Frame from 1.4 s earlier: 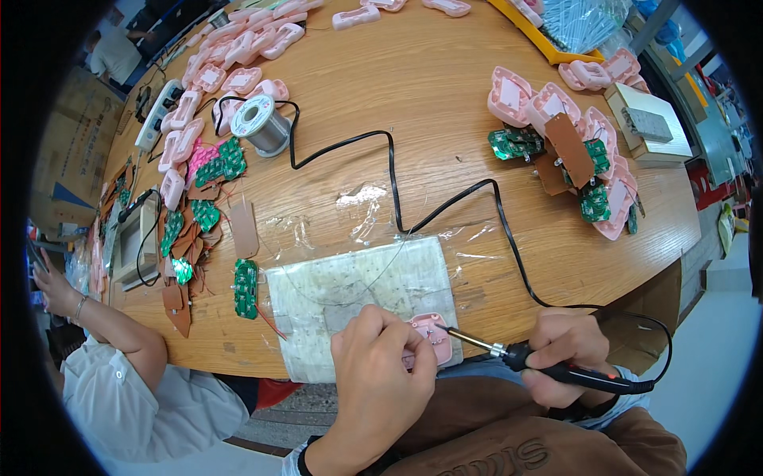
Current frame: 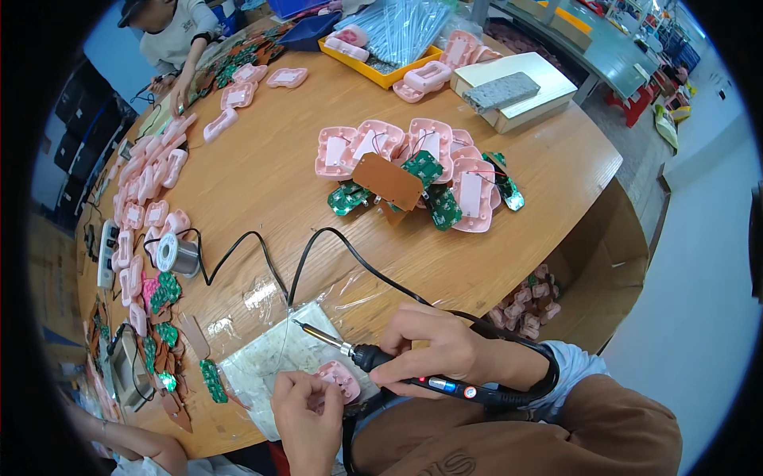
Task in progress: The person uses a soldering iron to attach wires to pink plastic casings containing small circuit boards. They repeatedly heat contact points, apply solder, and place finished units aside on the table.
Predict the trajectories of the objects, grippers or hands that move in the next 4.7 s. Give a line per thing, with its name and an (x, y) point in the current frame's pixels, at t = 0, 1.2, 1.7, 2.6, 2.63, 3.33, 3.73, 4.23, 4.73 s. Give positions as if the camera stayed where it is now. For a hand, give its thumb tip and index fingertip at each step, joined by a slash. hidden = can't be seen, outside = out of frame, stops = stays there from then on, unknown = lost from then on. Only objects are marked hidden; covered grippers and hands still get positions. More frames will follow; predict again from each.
black soldering iron: (399, 367) (433, 333) (528, 296) (531, 213) (525, 213) (482, 218) (480, 213) (471, 237) (478, 275)
pink plastic casing: (335, 382) (341, 387) (282, 254) (381, 143) stops
pink plastic casing: hidden hidden hidden (158, 212) (158, 212) (196, 187) (225, 248) (324, 380) (325, 381)
green and brown circuit board with wires: hidden hidden (329, 310) (437, 163) stops
thin solder wire strand: (284, 343) (284, 343) (284, 343) (284, 343) (284, 343) (284, 343) (284, 343) (284, 343) (300, 306)
left hand: (333, 390)/(326, 394) (354, 408)/(323, 374) (297, 283)/(272, 244) (174, 219)/(165, 212) (175, 223)/(166, 216) (172, 206)/(167, 198) (221, 181)/(209, 180) (320, 403)/(305, 371) (302, 301)/(296, 294)
right hand: (385, 383)/(379, 378) (409, 348)/(416, 336) (516, 332)/(556, 286) (537, 220)/(548, 207) (533, 221)/(543, 207) (484, 228)/(498, 208) (482, 222)/(493, 202) (472, 244)/(488, 223) (477, 290)/(496, 263)

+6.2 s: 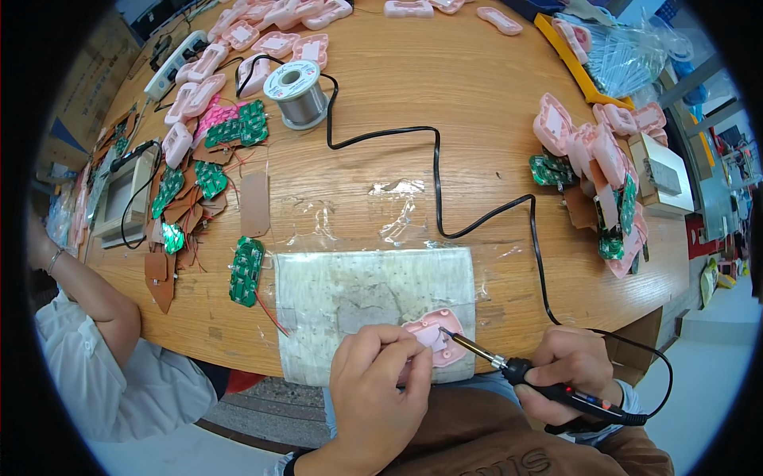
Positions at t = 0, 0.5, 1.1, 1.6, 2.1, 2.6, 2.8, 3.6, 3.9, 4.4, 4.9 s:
black soldering iron: (536, 378) (542, 377) (566, 365) (568, 354) (541, 378) (538, 384) (573, 357) (581, 338) (593, 345) (560, 311) (555, 345)
green and brown circuit board with wires: (246, 271) (246, 271) (246, 271) (246, 271) (246, 271) (246, 271) (246, 271) (246, 271) (216, 292) (362, 361) (406, 410)
thin solder wire strand: (340, 330) (339, 328) (336, 330) (339, 331) (336, 328) (334, 319) (376, 301) stops
left hand: (419, 354)/(414, 350) (422, 354)/(416, 352) (419, 357)/(415, 352) (422, 362)/(415, 353) (425, 362)/(419, 356) (406, 346)/(403, 342) (330, 244)/(316, 220) (230, 283)/(217, 273) (226, 291)/(212, 279) (358, 363)/(347, 343) (466, 407)/(455, 382)
right hand: (515, 391)/(532, 380) (520, 390)/(537, 379) (542, 383)/(565, 363) (550, 372)/(576, 347) (524, 396)/(545, 375) (524, 399)/(543, 384) (561, 377)/(587, 350) (581, 350)/(598, 328) (592, 359)/(607, 327) (488, 367)/(542, 312) (483, 396)/(527, 369)

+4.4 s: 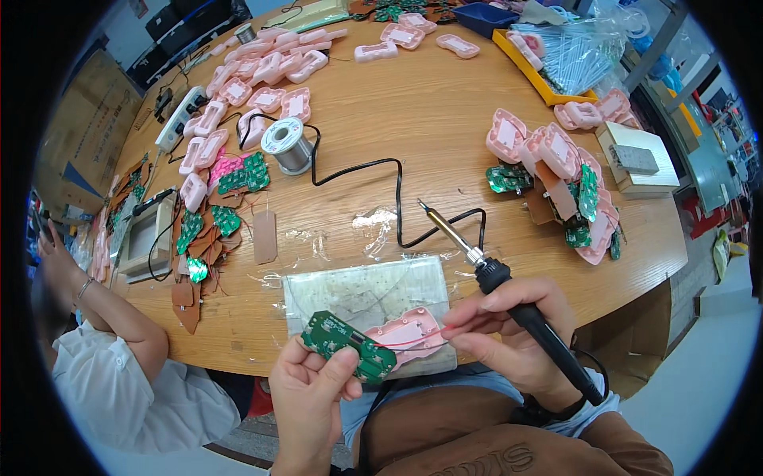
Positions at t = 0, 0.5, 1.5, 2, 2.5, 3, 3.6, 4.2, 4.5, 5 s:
black soldering iron: (508, 295) (502, 322) (550, 331) (517, 365) (524, 356) (523, 354) (510, 355) (524, 347) (513, 357) (508, 357)
green and brown circuit board with wires: (348, 346) (386, 387) (352, 339) (339, 340) (337, 341) hidden hidden hidden hidden hidden
left hand: (347, 351)/(339, 337) (438, 385)/(426, 363) (399, 353)/(395, 350) (416, 357)/(409, 349) (417, 356)/(410, 350) (412, 350)/(408, 348) (411, 346)/(407, 349) (410, 346)/(406, 350) (406, 339)/(400, 341) (404, 339)/(398, 341)
right hand: (453, 349)/(488, 296) (450, 374)/(472, 341) (555, 347)/(572, 319) (499, 380)/(514, 362) (507, 374)/(524, 355) (506, 369)/(524, 351) (493, 369)/(506, 354) (507, 362)/(522, 345) (495, 369)/(509, 357) (494, 367)/(507, 360)

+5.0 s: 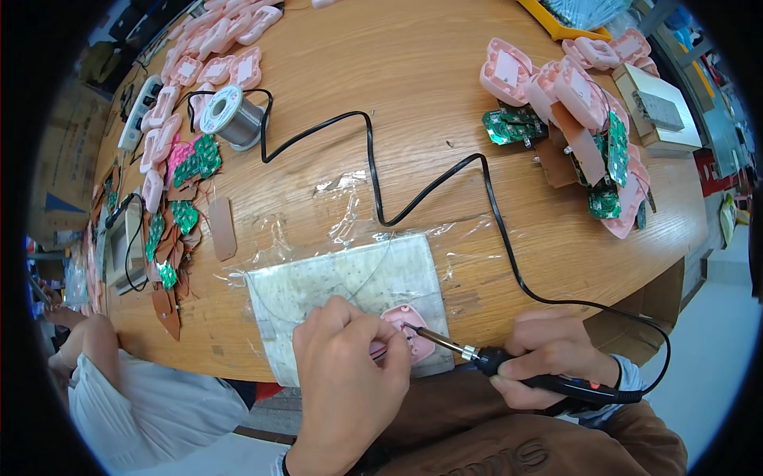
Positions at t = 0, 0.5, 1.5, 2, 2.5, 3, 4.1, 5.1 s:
black soldering iron: (515, 368) (542, 356) (639, 312) (706, 280) (689, 244) (672, 216) (686, 243) (618, 295)
pink plastic casing: (402, 334) (400, 335) (393, 337) (596, 86) (591, 89) stops
pink plastic casing: (246, 69) (246, 69) (246, 69) (246, 69) (246, 69) (249, 79) (409, 355) (393, 333)
green and brown circuit board with wires: hidden hidden (364, 376) (504, 259) (615, 121) (594, 102) stops
left hand: (389, 338)/(382, 341) (390, 337)/(381, 339) (406, 366)/(380, 302) (625, 134)/(573, 79) (593, 105)/(562, 53) (267, 91)/(240, 94) (349, 350)/(379, 290) (377, 297)/(366, 286)
right hand: (497, 377)/(513, 374) (517, 369)/(540, 357) (637, 332)/(657, 307) (713, 294)/(709, 287) (699, 257)/(693, 254) (681, 221)/(681, 221) (694, 250)/(691, 247) (624, 316)/(640, 288)

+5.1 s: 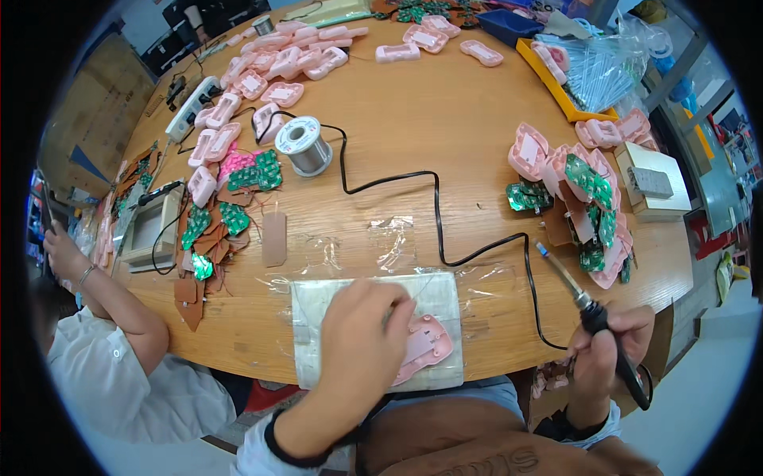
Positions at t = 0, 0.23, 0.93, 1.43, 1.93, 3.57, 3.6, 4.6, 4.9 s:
black soldering iron: (597, 321) (555, 338) (523, 376) (526, 371) (523, 376) (531, 389) (529, 391) (558, 338) (581, 320)
green and brown circuit board with wires: (274, 238) (274, 238) (274, 238) (274, 238) (274, 238) (274, 238) (274, 238) (296, 227) (309, 285)
thin solder wire strand: (389, 315) (349, 339) (346, 342) (345, 341) (346, 341) (346, 342) (347, 341) (398, 313) (398, 313)
left hand: (409, 317)/(401, 307) (417, 367)/(411, 361) (419, 367)/(415, 367) (417, 367)/(412, 364) (420, 363)/(415, 362) (423, 372)/(419, 369) (423, 372)/(419, 369) (291, 246)/(271, 250) (290, 299)/(272, 300)
right hand: (601, 335)/(615, 317) (543, 358)/(572, 335) (502, 388)/(517, 375) (507, 383)/(521, 371) (504, 388)/(516, 377) (512, 400)/(524, 388) (511, 401)/(523, 390) (555, 351)/(577, 336) (594, 364)/(580, 308)

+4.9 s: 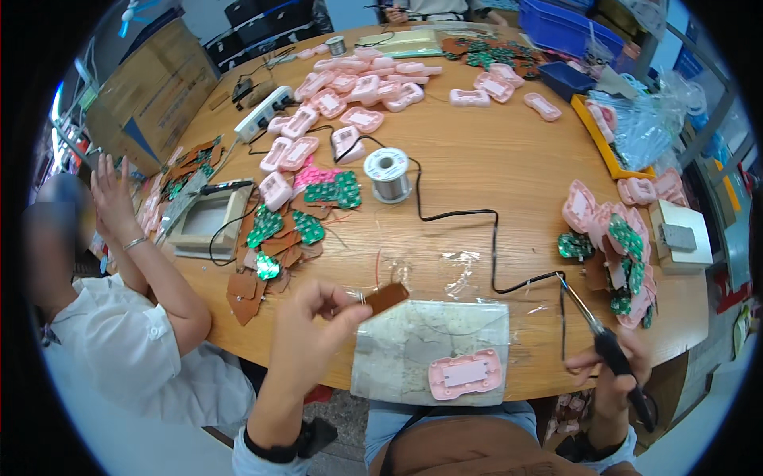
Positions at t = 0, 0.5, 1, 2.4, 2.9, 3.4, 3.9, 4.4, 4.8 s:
black soldering iron: (609, 349) (575, 340) (557, 379) (589, 353) (581, 398) (556, 407) (558, 406) (562, 404) (556, 406)
green and brown circuit board with wires: (381, 300) (436, 402) (464, 426) (442, 410) (451, 400) stops
left hand: (365, 310)/(348, 308) (449, 402)/(444, 401) (496, 421)/(491, 410) (475, 403)/(474, 402) (474, 385)/(472, 379) (468, 386)/(469, 377) (468, 384)/(468, 376) (473, 385)/(470, 378) (466, 386)/(466, 379)
right hand: (616, 384)/(609, 340) (519, 377)/(554, 345) (509, 404)/(522, 387) (549, 391)/(563, 370) (568, 410)/(592, 391) (538, 418)/(555, 406) (542, 416)/(559, 404) (545, 413)/(563, 401) (540, 416)/(555, 405)

